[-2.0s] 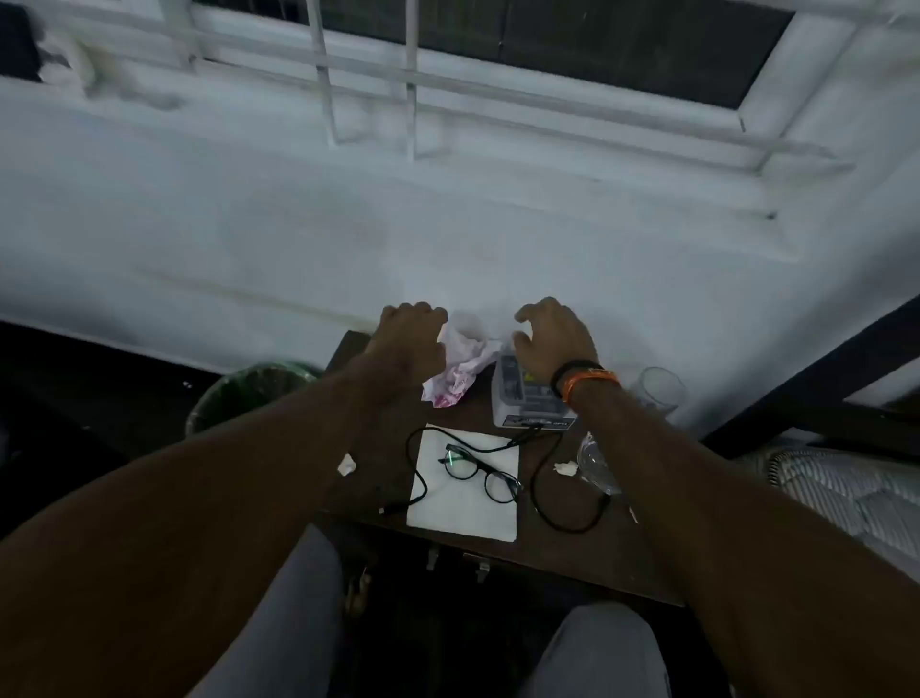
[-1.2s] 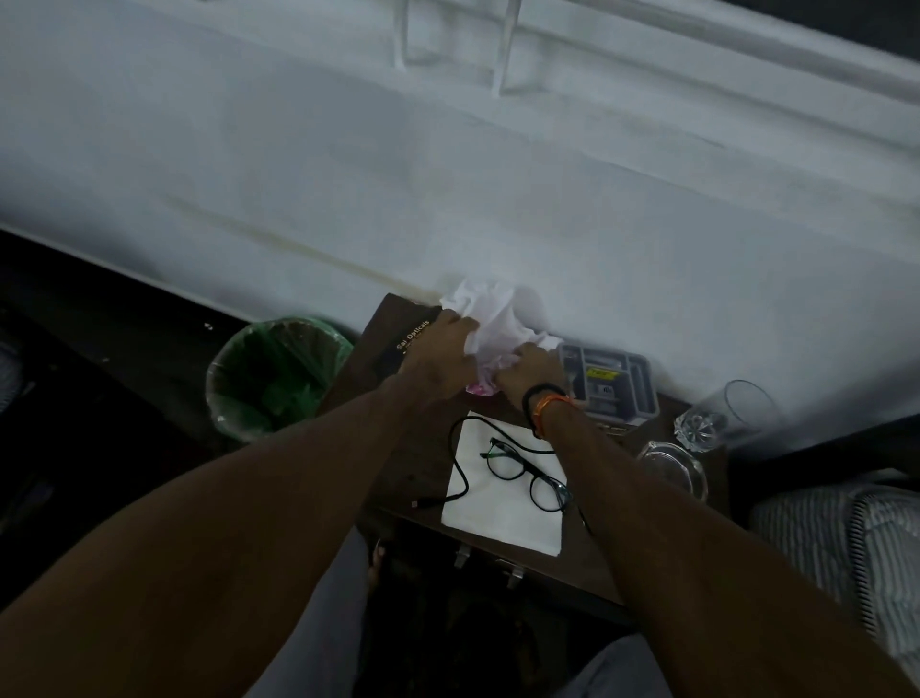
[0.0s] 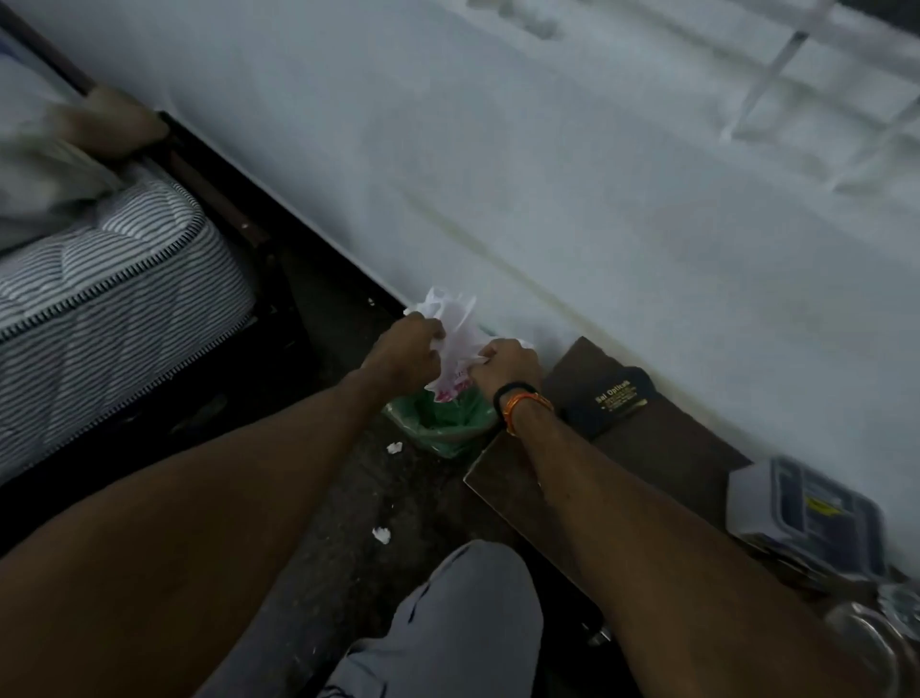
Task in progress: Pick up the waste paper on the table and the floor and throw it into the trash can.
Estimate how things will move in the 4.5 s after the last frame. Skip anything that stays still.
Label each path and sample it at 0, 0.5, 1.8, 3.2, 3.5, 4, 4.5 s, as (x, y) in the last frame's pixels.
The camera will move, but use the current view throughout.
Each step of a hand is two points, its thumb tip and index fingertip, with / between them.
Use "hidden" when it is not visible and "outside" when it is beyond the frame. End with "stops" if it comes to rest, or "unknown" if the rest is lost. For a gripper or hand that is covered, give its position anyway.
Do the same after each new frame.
crumpled white and pink paper: (454, 343) (437, 397) stops
small white paper scrap: (551, 492) (551, 492) (644, 492) (814, 639) (803, 593) (576, 428) (432, 382)
small white paper scrap: hidden hidden hidden (828, 658) (817, 617) (577, 433) (435, 386)
small white paper scrap: outside outside outside outside outside (638, 490) (474, 391)
left hand: (432, 354)/(438, 334) (444, 377)/(445, 348) (652, 493)/(658, 492) (815, 659)/(826, 661) (807, 613)/(825, 613) (582, 420)/(583, 421) (435, 388)/(434, 384)
right hand: (468, 365)/(475, 364) (492, 372)/(491, 355) (840, 625)/(815, 604) outside (873, 676)/(848, 668) (624, 460)/(620, 460) (478, 394)/(474, 397)

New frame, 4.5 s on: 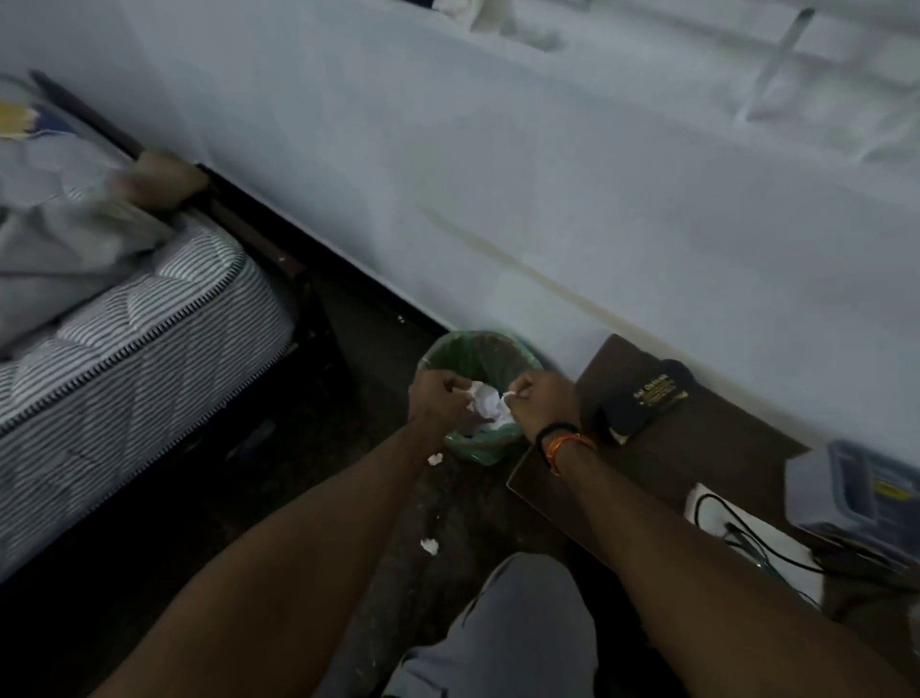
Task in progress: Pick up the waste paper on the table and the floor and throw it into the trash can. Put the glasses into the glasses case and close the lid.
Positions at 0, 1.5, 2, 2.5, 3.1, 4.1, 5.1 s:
small white paper scrap: (434, 459) (434, 459) (419, 472) (401, 486) (447, 384) hidden hidden
small white paper scrap: (430, 545) (430, 545) hidden hidden (429, 402) hidden hidden
black charging cable: (798, 564) (798, 564) (798, 564) (798, 564) (798, 564) (798, 564) (775, 485)
right hand: (514, 399)/(510, 403) (405, 485)/(415, 485) unknown

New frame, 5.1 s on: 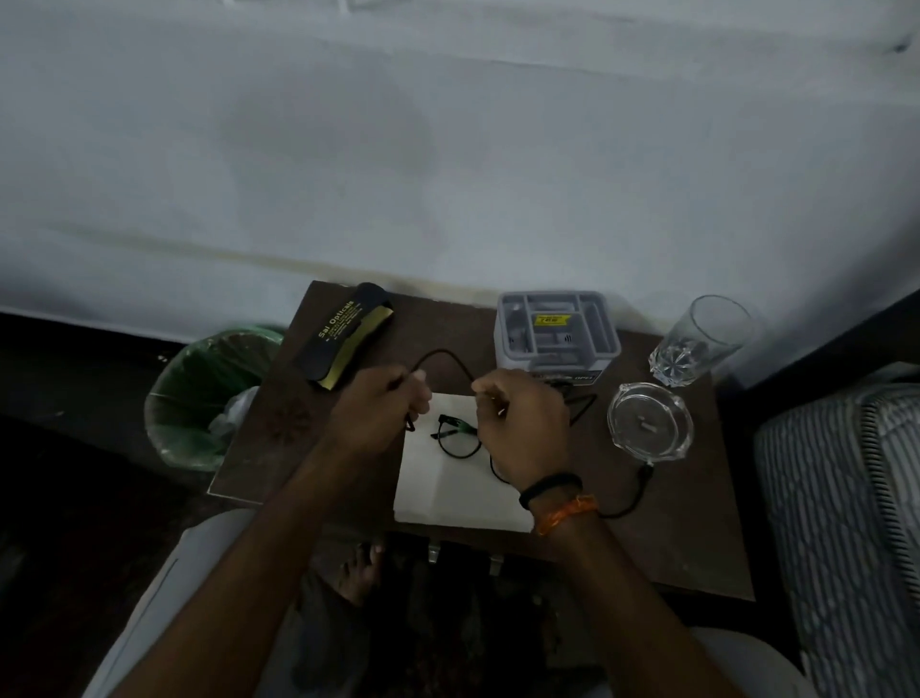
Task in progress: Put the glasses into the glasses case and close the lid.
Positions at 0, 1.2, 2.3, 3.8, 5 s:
black-framed glasses: (471, 439) (449, 415) (439, 313) (453, 342) hidden
black glasses case with gold lettering: (345, 335) (352, 321) (433, 335) (451, 324) (450, 321)
black charging cable: (457, 360) (474, 404) stops
left hand: (421, 375)/(427, 400) (338, 364)/(351, 330) (374, 333)/(418, 299) (431, 376)/(436, 287) (413, 313)/(422, 287)
right hand: (484, 398)/(474, 391) (469, 429)/(455, 424) (495, 323)/(475, 303) (544, 296)/(539, 283) (497, 314)/(502, 297)

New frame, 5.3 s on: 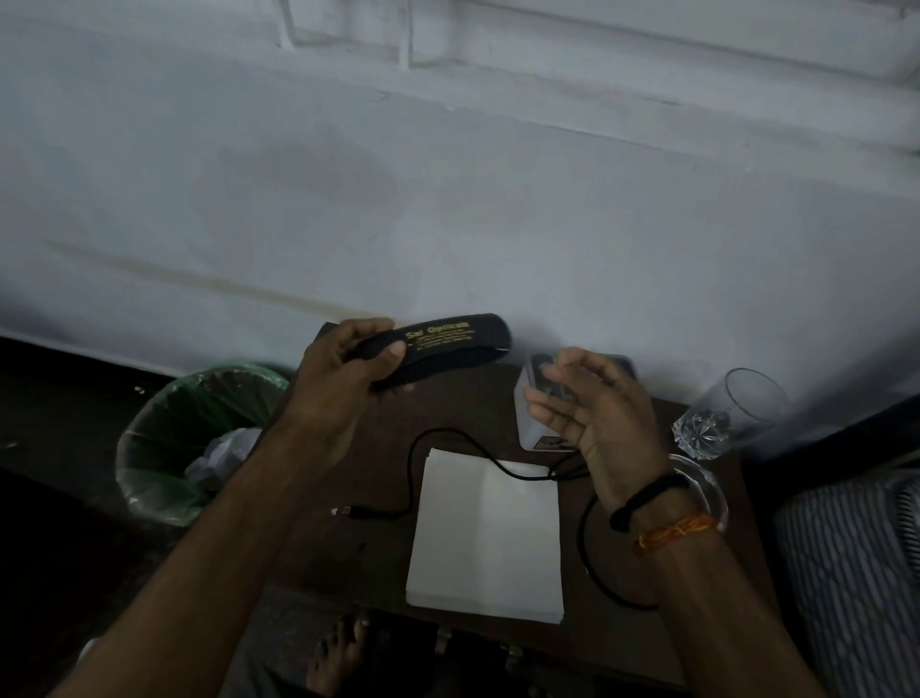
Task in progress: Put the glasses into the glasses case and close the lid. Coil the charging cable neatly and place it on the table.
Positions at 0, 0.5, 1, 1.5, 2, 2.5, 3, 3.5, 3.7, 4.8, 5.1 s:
black glasses case with gold lettering: (431, 347) (367, 380) (368, 384) (366, 393) stops
black charging cable: (522, 476) (522, 476) (522, 476) (511, 479) (485, 408) (554, 377) (522, 386) (516, 382) (538, 393) (506, 386) (533, 411)
left hand: (399, 354)/(395, 334) (350, 394)/(330, 373) (358, 434)/(331, 370) (423, 457)/(393, 469) (457, 379)/(459, 413) (514, 410)/(520, 442) (529, 393)/(561, 360) (515, 379)/(535, 344) (515, 409)/(535, 374) (504, 377)/(519, 350) (519, 402)/(545, 421)
right hand: (558, 360)/(557, 355) (527, 397)/(527, 383) (508, 419)/(506, 406) (510, 421)/(506, 416) (473, 422)/(470, 371) (593, 387)/(576, 357) (524, 411)/(501, 418) (510, 432)/(515, 442) (540, 414)/(528, 416) (504, 440)/(510, 455) (566, 410)/(556, 417)

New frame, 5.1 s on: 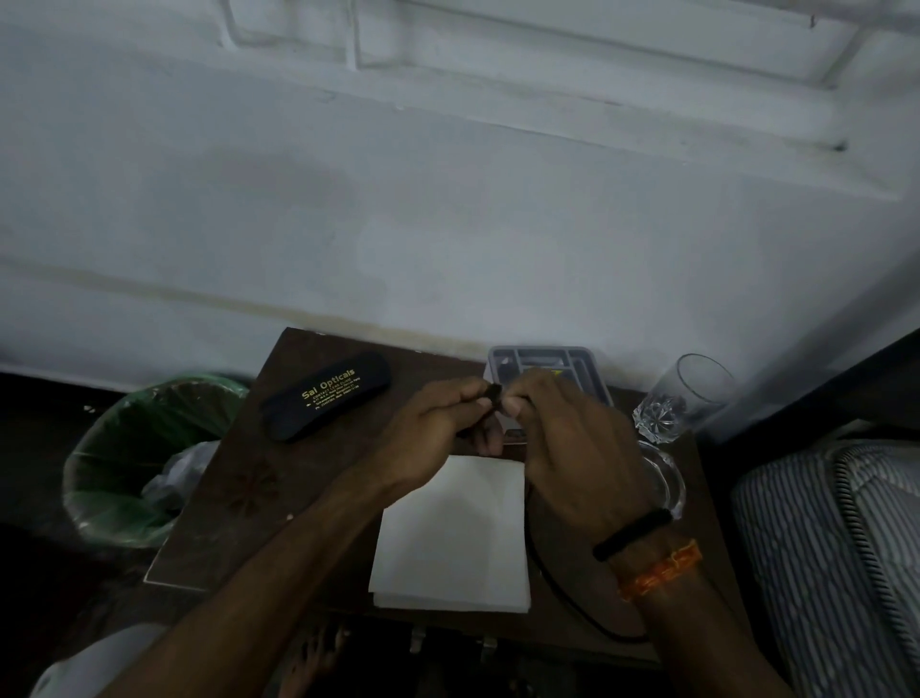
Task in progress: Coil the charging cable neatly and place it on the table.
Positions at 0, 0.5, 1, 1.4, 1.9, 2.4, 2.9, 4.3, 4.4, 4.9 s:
black charging cable: (490, 402) (478, 388) (491, 389) (513, 402) (470, 371) (512, 410) (480, 384) (504, 437) (511, 437) (502, 419)
left hand: (480, 395)/(507, 413) (486, 370)/(520, 366) (492, 391)/(512, 394) (501, 391)/(529, 411) (475, 377)/(489, 347) (512, 411)/(528, 434) (479, 364)/(513, 373) (501, 417)/(511, 459) (498, 418)/(510, 460) (491, 403)/(493, 396)
right hand: (524, 399)/(515, 408) (507, 420)/(492, 410) (508, 407)/(501, 417) (555, 374)/(545, 386) (486, 419)/(502, 442) (536, 386)/(546, 385) (505, 429)/(499, 445) (509, 432)/(494, 408) (504, 437)/(494, 413) (527, 402)/(520, 384)

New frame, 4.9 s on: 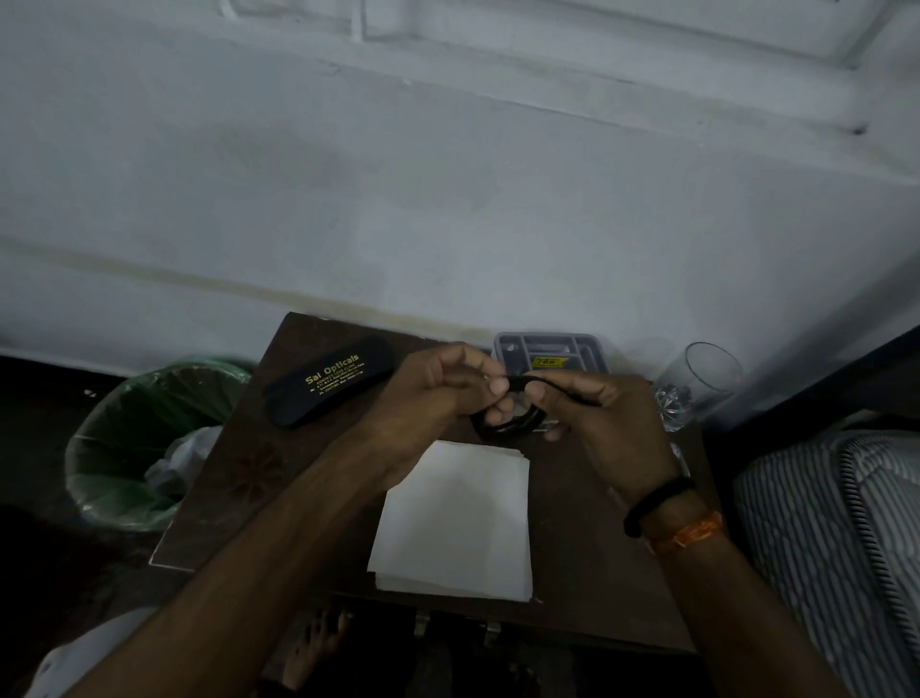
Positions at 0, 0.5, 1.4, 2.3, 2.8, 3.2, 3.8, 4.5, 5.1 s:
black charging cable: (510, 406) (510, 405) (515, 416) (498, 395) (488, 387) (487, 391) (495, 392) (482, 388) (479, 398)
left hand: (499, 389)/(501, 382) (491, 393)/(511, 371) (494, 401)/(515, 369) (472, 382)/(478, 355) (465, 375)/(476, 352) (467, 374)/(468, 343) (474, 369)/(497, 368) (469, 372)/(481, 362) (473, 398)/(489, 365)
right hand: (536, 388)/(529, 371) (557, 377)/(545, 379) (538, 382)/(535, 373) (499, 424)/(501, 380) (475, 425)/(480, 406) (484, 425)/(476, 412) (582, 361)/(571, 347) (498, 385)/(492, 381) (495, 396)/(497, 378)

